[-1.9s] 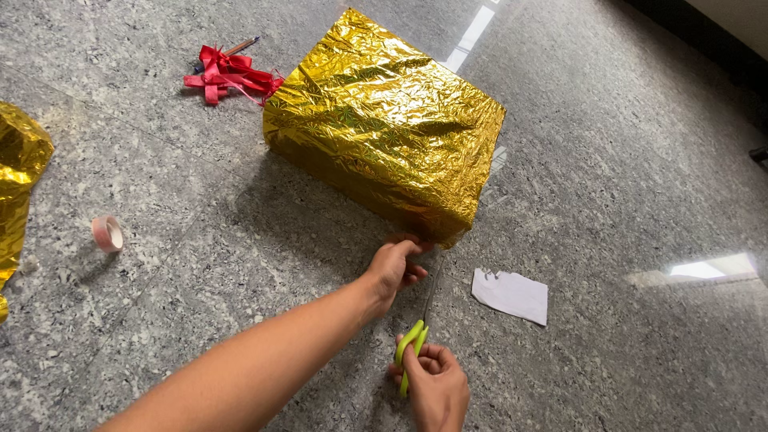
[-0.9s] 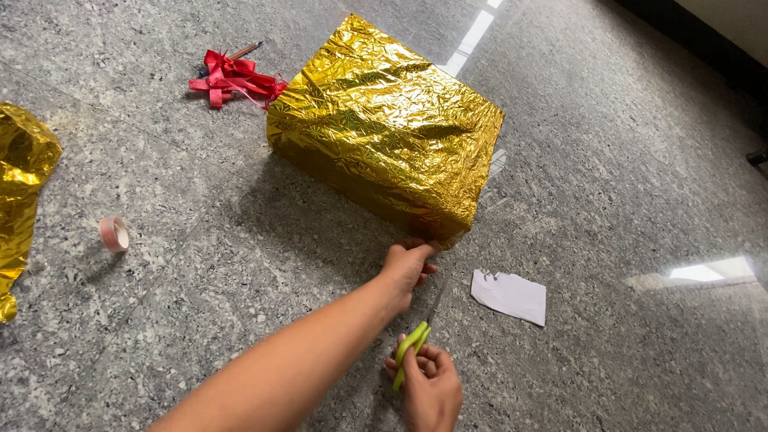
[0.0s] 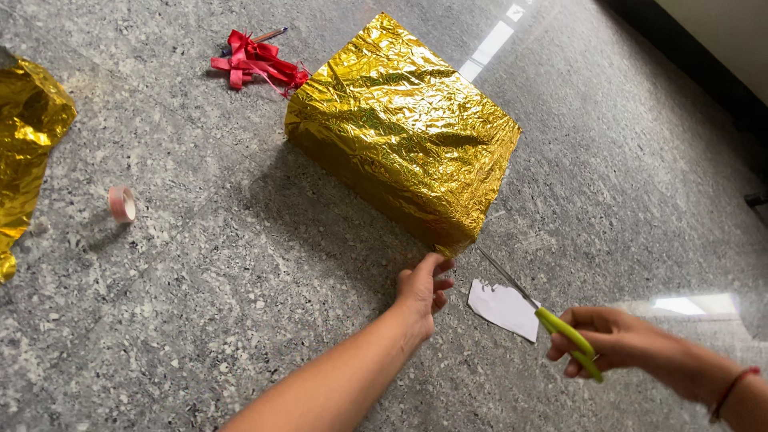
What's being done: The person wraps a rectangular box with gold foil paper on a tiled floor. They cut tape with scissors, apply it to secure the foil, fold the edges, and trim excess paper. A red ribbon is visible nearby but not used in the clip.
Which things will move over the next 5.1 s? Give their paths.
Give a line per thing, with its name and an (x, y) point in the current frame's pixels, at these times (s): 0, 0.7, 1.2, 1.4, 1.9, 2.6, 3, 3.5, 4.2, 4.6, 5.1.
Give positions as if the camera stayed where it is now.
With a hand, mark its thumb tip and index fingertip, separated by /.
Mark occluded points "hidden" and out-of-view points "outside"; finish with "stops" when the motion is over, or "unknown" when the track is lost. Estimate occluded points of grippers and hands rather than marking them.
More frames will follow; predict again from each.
green-handled scissors: (542, 314) (559, 251) (541, 241) (535, 237) (527, 236) (519, 236) (511, 241) (502, 246) (499, 247) (494, 250) (505, 248)
small gold foil scrap: hidden (450, 259) (445, 258) (445, 258) (441, 259) (438, 259) (439, 261) (440, 262) (441, 266) (440, 268) (418, 273)
left hand: (441, 255)/(445, 260) (453, 266)/(452, 263) (443, 272)/(444, 269) (442, 271)/(442, 268) (441, 268)/(444, 269) (440, 269)/(442, 269) (444, 268)/(446, 269) (444, 271)/(445, 271) (442, 273)/(448, 273) (435, 279)/(440, 278) (408, 281)/(411, 280)
right hand: (552, 328)/(555, 343) (580, 263)/(593, 261) (559, 246)/(576, 244) (554, 242)/(570, 240) (545, 246)/(564, 241) (534, 240)/(553, 238) (520, 248)/(544, 247) (512, 251)/(534, 247) (515, 255)/(530, 254) (512, 258)/(525, 257) (522, 258)/(534, 258)

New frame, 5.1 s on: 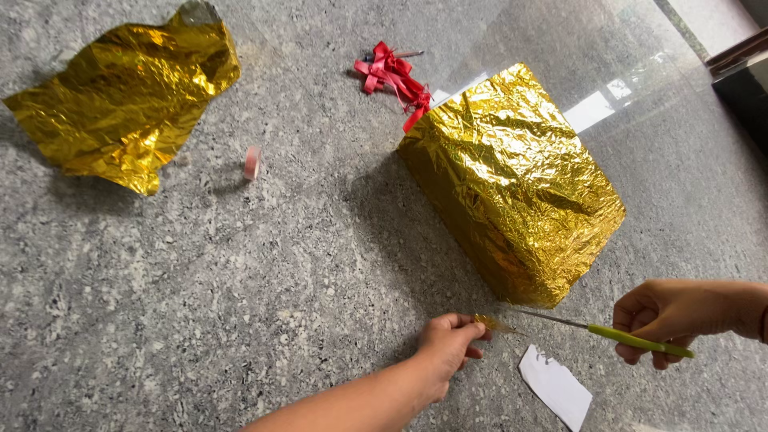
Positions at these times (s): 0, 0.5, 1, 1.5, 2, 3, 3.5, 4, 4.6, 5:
green-handled scissors: (596, 330) (559, 313) (488, 248) (434, 208) (408, 203) (365, 192) (349, 200) (347, 202) (357, 212) (357, 212)
small gold foil scrap: (492, 324) (448, 276) (378, 194) (240, 91) hidden hidden hidden hidden hidden hidden
left hand: (480, 328)/(481, 328) (433, 280)/(435, 280) (357, 198)/(359, 198) (218, 95)/(222, 90) (98, 75)/(97, 75) (152, 107)/(148, 83) (184, 120)/(185, 95) (235, 130)/(239, 109) (340, 114)/(354, 93) (429, 144)/(442, 123)
right hand: (616, 347)/(628, 351) (577, 336)/(582, 340) (507, 279)/(509, 273) (441, 245)/(452, 226) (409, 236)/(425, 213) (368, 213)/(376, 201) (356, 220)/(359, 202) (355, 222)/(358, 199) (422, 243)/(431, 184) (505, 249)/(526, 195)

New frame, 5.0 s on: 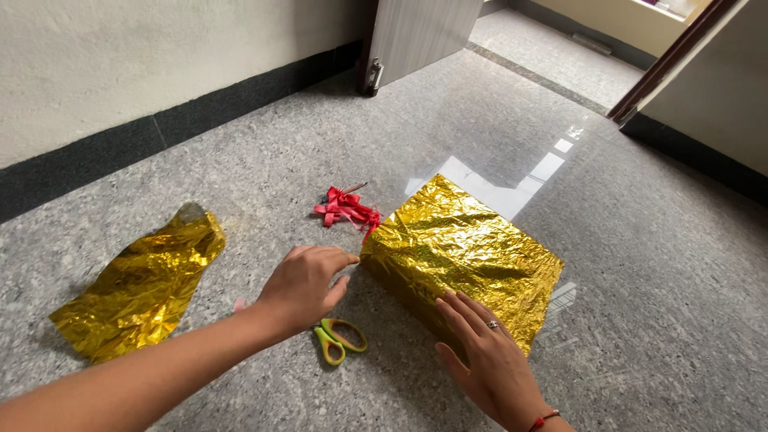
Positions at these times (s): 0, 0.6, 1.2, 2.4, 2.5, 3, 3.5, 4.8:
box covered in gold foil: (462, 262) (462, 262) (462, 262) (462, 262) (462, 262) (462, 262) (468, 276) (479, 289)
left hand: (346, 278)/(354, 258) (420, 276)/(427, 258) (435, 274)/(439, 253) (456, 259)/(460, 227) (457, 259)/(461, 226) (460, 250)/(464, 220) (462, 251)/(466, 220) (449, 244)/(442, 217)
right hand: (436, 346)/(439, 295) (467, 333)/(468, 288) (487, 325)/(477, 284) (504, 281)/(505, 250) (506, 275)/(508, 246) (513, 263)/(515, 237) (525, 251)/(521, 236) (549, 289)/(545, 271)

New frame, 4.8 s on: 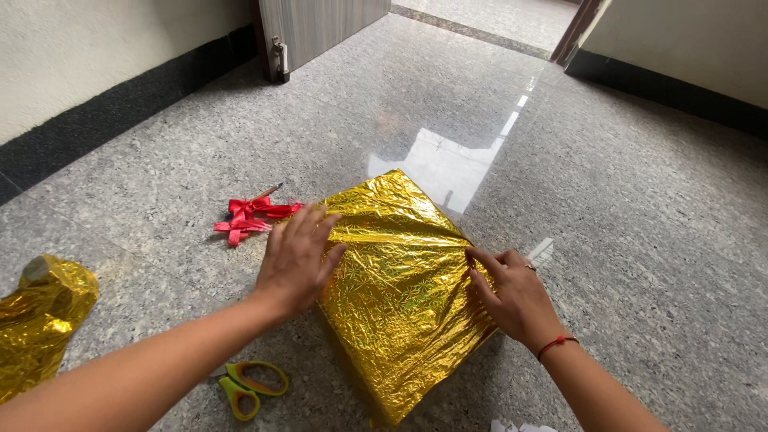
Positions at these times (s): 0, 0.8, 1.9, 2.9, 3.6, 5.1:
box covered in gold foil: (394, 288) (393, 297) (374, 301) (358, 308) (358, 307) (392, 292)
left hand: (343, 245)/(334, 212) (354, 307)/(324, 250) (322, 280)/(341, 234) (287, 253)/(317, 228) (283, 297)/(248, 263) (313, 275)/(289, 241)
right hand: (474, 272)/(471, 249) (479, 307)/(478, 284) (451, 354)/(454, 321) (417, 367)/(418, 336) (402, 268)/(418, 235) (439, 285)/(461, 241)

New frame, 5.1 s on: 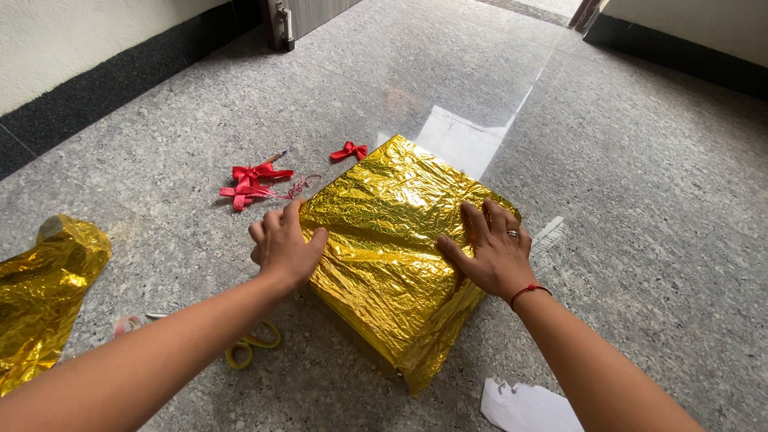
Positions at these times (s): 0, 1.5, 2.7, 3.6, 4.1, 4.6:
box covered in gold foil: (398, 252) (413, 250) (413, 257) (413, 257) (417, 269) (418, 273)
left hand: (322, 234)/(299, 201) (349, 183)/(357, 145) (306, 218)/(300, 206) (324, 317)/(295, 312) (316, 326)/(303, 316) (317, 326)/(313, 324)
right hand: (444, 245)/(468, 205) (445, 279)/(491, 247) (530, 294)/(555, 265) (518, 321)/(534, 279) (518, 323)/(535, 282) (523, 324)/(534, 291)

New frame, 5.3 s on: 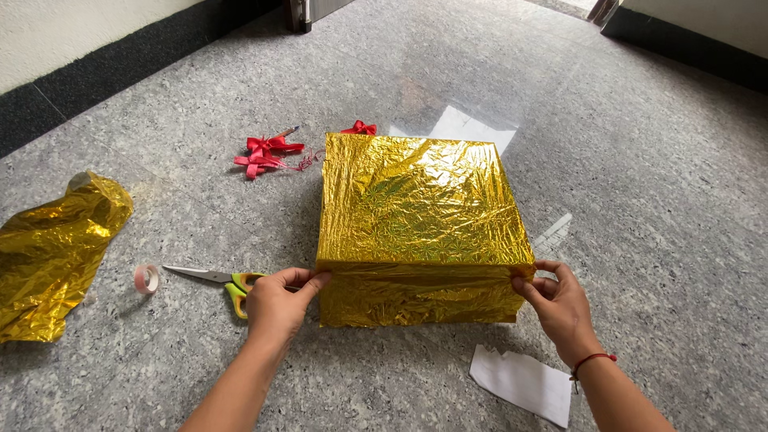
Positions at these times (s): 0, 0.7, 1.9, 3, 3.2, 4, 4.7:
left hand: (327, 277)/(317, 280) (322, 286)/(315, 292) (334, 292)/(319, 285) (326, 308)/(309, 307) (321, 314)/(304, 313) (321, 312)/(343, 295) (313, 309)/(345, 284)
right hand: (515, 285)/(529, 268) (512, 286)/(524, 276) (513, 289)/(511, 284) (505, 294)/(507, 297) (506, 301)/(507, 302) (512, 313)/(498, 302) (508, 300)/(489, 292)

